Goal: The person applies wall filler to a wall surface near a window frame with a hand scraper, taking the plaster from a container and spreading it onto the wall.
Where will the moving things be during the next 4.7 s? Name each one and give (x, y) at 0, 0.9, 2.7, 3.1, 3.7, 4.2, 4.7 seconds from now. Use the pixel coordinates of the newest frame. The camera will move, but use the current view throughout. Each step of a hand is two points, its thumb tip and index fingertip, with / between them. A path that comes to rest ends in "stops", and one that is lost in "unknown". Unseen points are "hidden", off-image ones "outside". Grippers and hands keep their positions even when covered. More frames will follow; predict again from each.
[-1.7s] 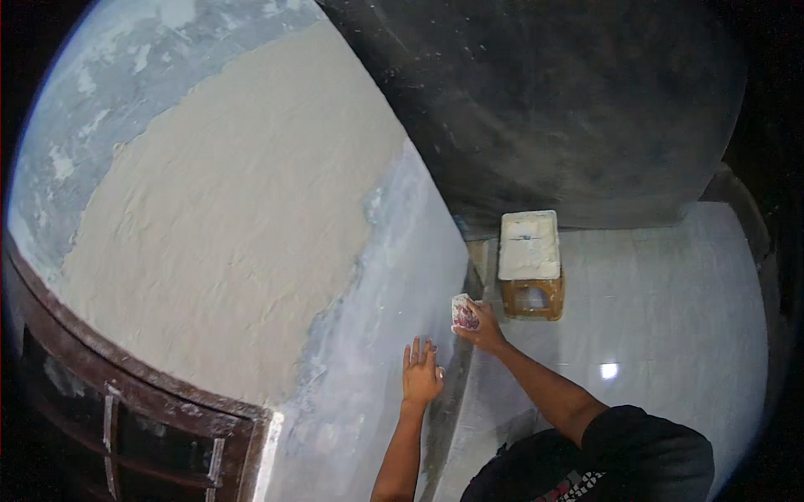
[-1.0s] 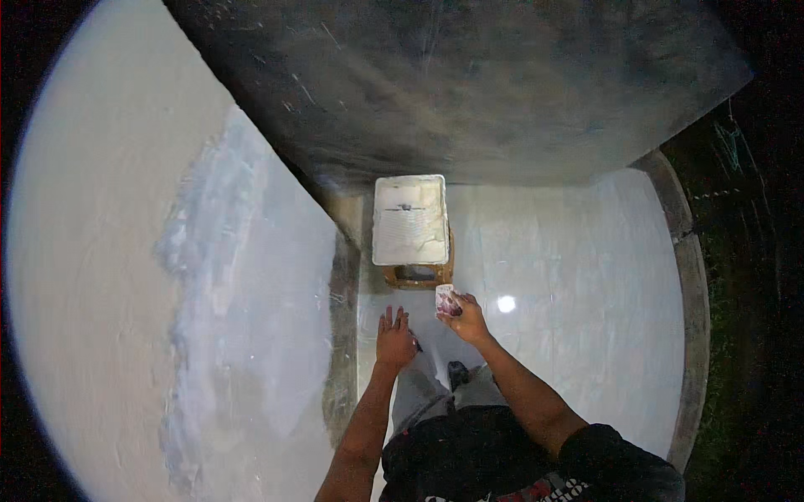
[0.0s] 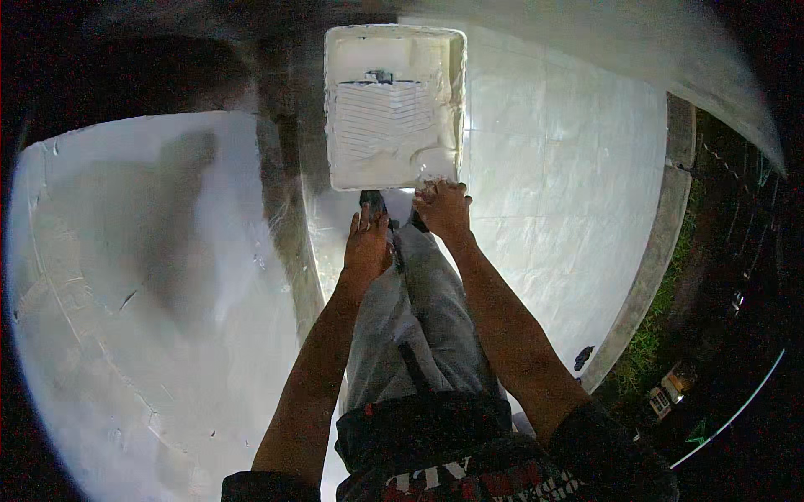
small red-patterned plaster scraper: (431, 186) (446, 201) hidden hidden hidden hidden hidden
left hand: (385, 247)/(381, 212) (392, 242)/(387, 211) outside outside outside unknown
right hand: (417, 201)/(430, 189) (434, 204)/(445, 207) unknown

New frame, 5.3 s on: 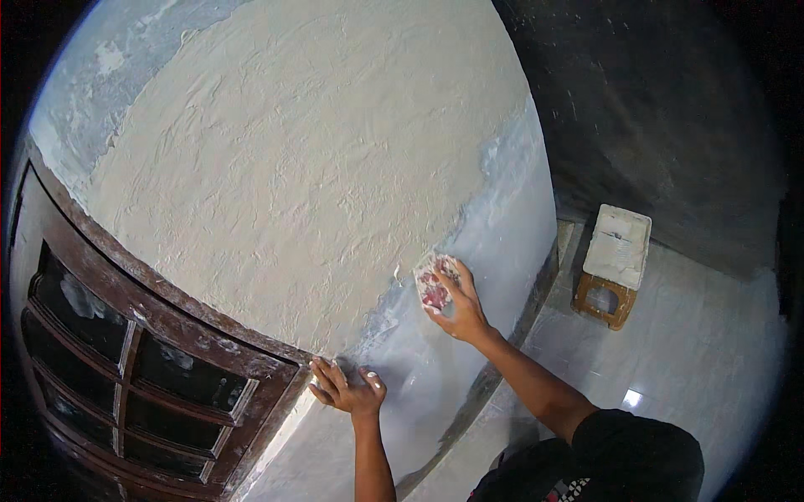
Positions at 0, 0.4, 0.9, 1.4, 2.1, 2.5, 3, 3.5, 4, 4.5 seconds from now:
small red-patterned plaster scraper: (435, 284) (421, 282) (408, 313) (403, 300) (401, 292) (408, 298) (420, 301) (411, 279) (430, 291) (418, 264)
right hand: (425, 307)/(432, 267) (415, 313)/(423, 271) (401, 338)/(407, 298) (404, 331)/(406, 296) (401, 326)/(403, 291) (405, 326)/(407, 291) (409, 323)/(416, 286) (407, 310)/(417, 272) (420, 312)/(429, 278) (414, 298)/(423, 261)

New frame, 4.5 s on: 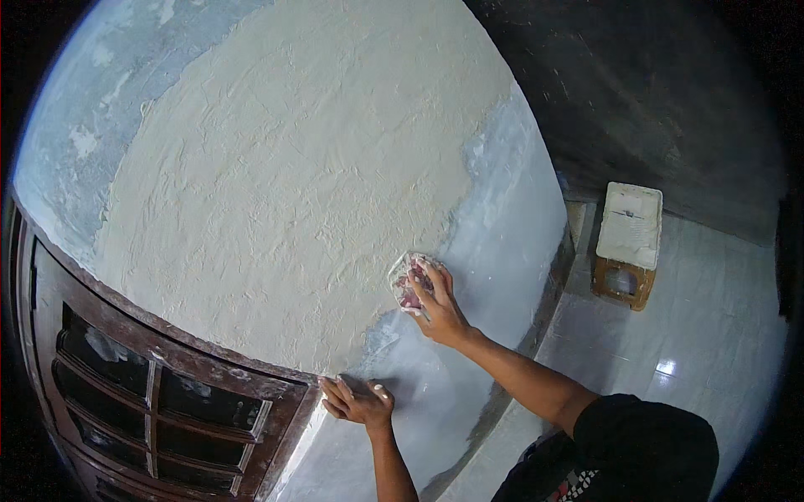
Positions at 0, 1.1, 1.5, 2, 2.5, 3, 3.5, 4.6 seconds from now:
small red-patterned plaster scraper: (411, 281) (425, 299) (423, 314) (413, 291) (407, 296) (380, 349) (389, 326) (393, 340)
right hand: (412, 314)/(414, 278) (422, 320)/(425, 286) (417, 331)/(421, 295) (403, 302)/(420, 270) (392, 312)/(414, 284) (376, 351)/(394, 323) (383, 353)/(392, 319) (394, 364)/(391, 340)

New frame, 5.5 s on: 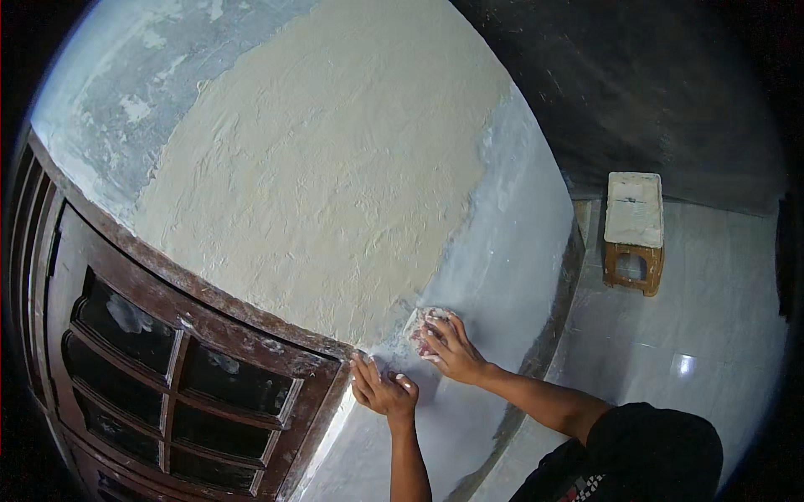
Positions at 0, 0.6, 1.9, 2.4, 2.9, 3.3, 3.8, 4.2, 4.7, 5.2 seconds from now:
small red-patterned plaster scraper: (428, 331) (412, 325) (420, 330) (408, 315) (432, 322) (419, 312) (432, 333) (436, 341) (452, 343) (455, 315)
right hand: (423, 355)/(419, 330) (412, 352)/(412, 324) (416, 352)/(414, 322) (410, 345)/(409, 315) (459, 309)/(435, 310) (435, 311)/(425, 305) (441, 325)/(431, 322) (452, 332)/(439, 324) (484, 314)/(447, 319) (461, 315)/(446, 300)

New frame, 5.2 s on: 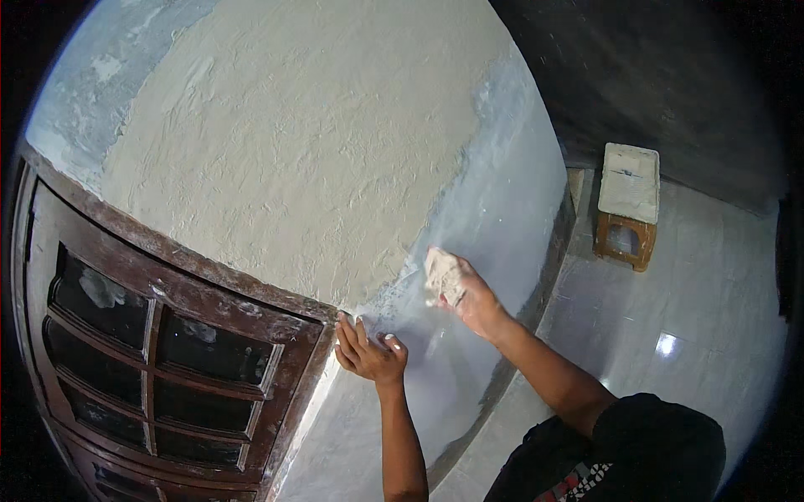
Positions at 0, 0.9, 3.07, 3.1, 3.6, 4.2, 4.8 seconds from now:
small red-patterned plaster scraper: (443, 275) (398, 273) (375, 275) (373, 281) (338, 341) (381, 302) (392, 286)
left hand: (379, 334)/(356, 320) (366, 357)/(338, 331) (318, 372)/(316, 337) stops
right hand: (450, 276)/(434, 259) (381, 294)/(397, 257) (351, 314)/(364, 275) (351, 313)/(365, 275) (330, 344)/(338, 305) (367, 320)/(379, 285) (370, 316)/(386, 279)

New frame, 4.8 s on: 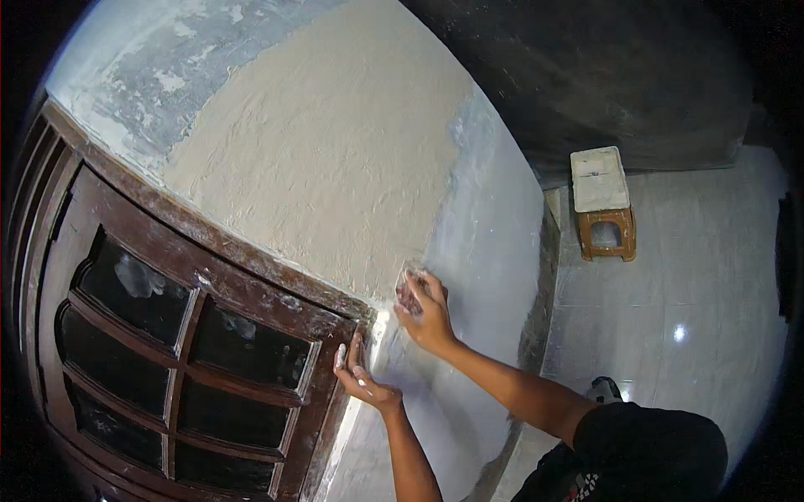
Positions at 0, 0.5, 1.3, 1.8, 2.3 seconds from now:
small red-patterned plaster scraper: (410, 289) (393, 333) (499, 264) (597, 209) (626, 215)
left hand: (354, 366)/(348, 344) (353, 366)/(347, 347) (464, 302)/(450, 287) (573, 226)/(562, 208) (593, 231)/(587, 217)
right hand: (394, 320)/(403, 284) (389, 349)/(387, 313) (499, 272)/(494, 253) (599, 207)/(593, 202) (628, 207)/(625, 213)

